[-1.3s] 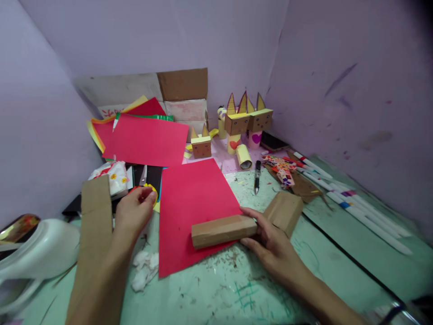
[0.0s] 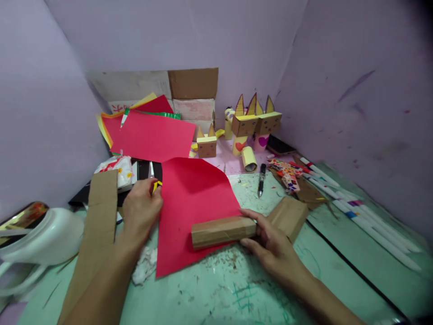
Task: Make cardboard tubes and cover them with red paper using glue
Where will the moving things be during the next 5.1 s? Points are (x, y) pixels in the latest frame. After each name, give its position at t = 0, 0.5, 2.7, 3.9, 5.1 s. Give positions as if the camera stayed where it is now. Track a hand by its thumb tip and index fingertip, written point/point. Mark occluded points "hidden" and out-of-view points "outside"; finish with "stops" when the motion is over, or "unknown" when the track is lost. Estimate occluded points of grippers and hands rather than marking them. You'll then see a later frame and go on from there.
brown cardboard tube: (224, 232) (226, 227) (222, 222) stops
red paper sheet: (196, 208) (197, 199) (207, 191) (196, 195) (197, 195)
left hand: (161, 188)/(161, 181) (204, 244)/(216, 219) unknown
right hand: (244, 239)/(239, 211) (243, 236)/(235, 203) (247, 231)/(245, 200) (236, 220)/(240, 203) (241, 225)/(234, 213)

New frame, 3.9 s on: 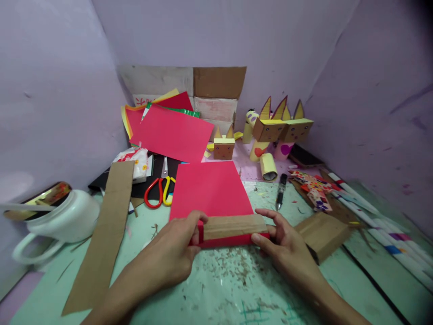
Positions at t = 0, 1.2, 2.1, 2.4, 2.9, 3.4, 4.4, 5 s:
left hand: (196, 250)/(204, 236) (191, 241)/(196, 243) (189, 244)/(188, 250) (192, 243)/(190, 247) (205, 244)/(197, 251) (207, 243)/(196, 248) (203, 253)/(196, 254) (209, 255)/(199, 254)
right hand: (250, 230)/(255, 212) (255, 236)/(248, 222) (256, 236)/(248, 222) (255, 237)/(248, 223) (254, 237)/(248, 223) (256, 240)/(246, 223) stops

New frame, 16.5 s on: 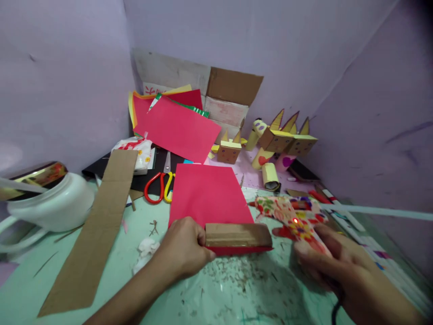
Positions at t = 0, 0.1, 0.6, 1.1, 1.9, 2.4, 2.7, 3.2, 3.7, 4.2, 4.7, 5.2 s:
floral patterned glue gun: (296, 222) (297, 207) (295, 215) (296, 220) (297, 224) stops
left hand: (206, 256)/(201, 257) (206, 255)/(200, 256) (206, 251)/(194, 251) (208, 251)/(196, 250) (208, 251)/(199, 252) (205, 248)/(196, 253) (209, 244)/(196, 252) (210, 243)/(195, 250) (211, 244)/(197, 250) (207, 244)/(198, 251) (202, 245)/(196, 245) (244, 257)/(251, 236)
right hand: (290, 238)/(296, 248) (290, 221)/(297, 234) (296, 220)/(293, 226) (309, 240)/(312, 216) (255, 248)/(263, 214) (254, 246)/(260, 213) (257, 247)/(259, 214) (262, 245)/(258, 214) (266, 245)/(257, 215) (262, 244)/(254, 216) (259, 242)/(249, 215) (259, 244)/(248, 215)

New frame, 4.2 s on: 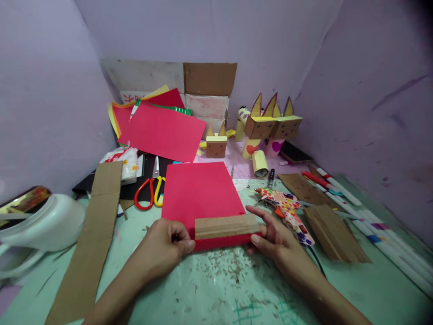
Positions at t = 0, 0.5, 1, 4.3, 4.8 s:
red paper sheet: (202, 198) (200, 200) (196, 204) hidden (215, 223)
left hand: (194, 243)/(186, 252) (190, 245)/(185, 245) (231, 250)/(238, 229) (144, 239)/(151, 227) (173, 249)/(163, 244)

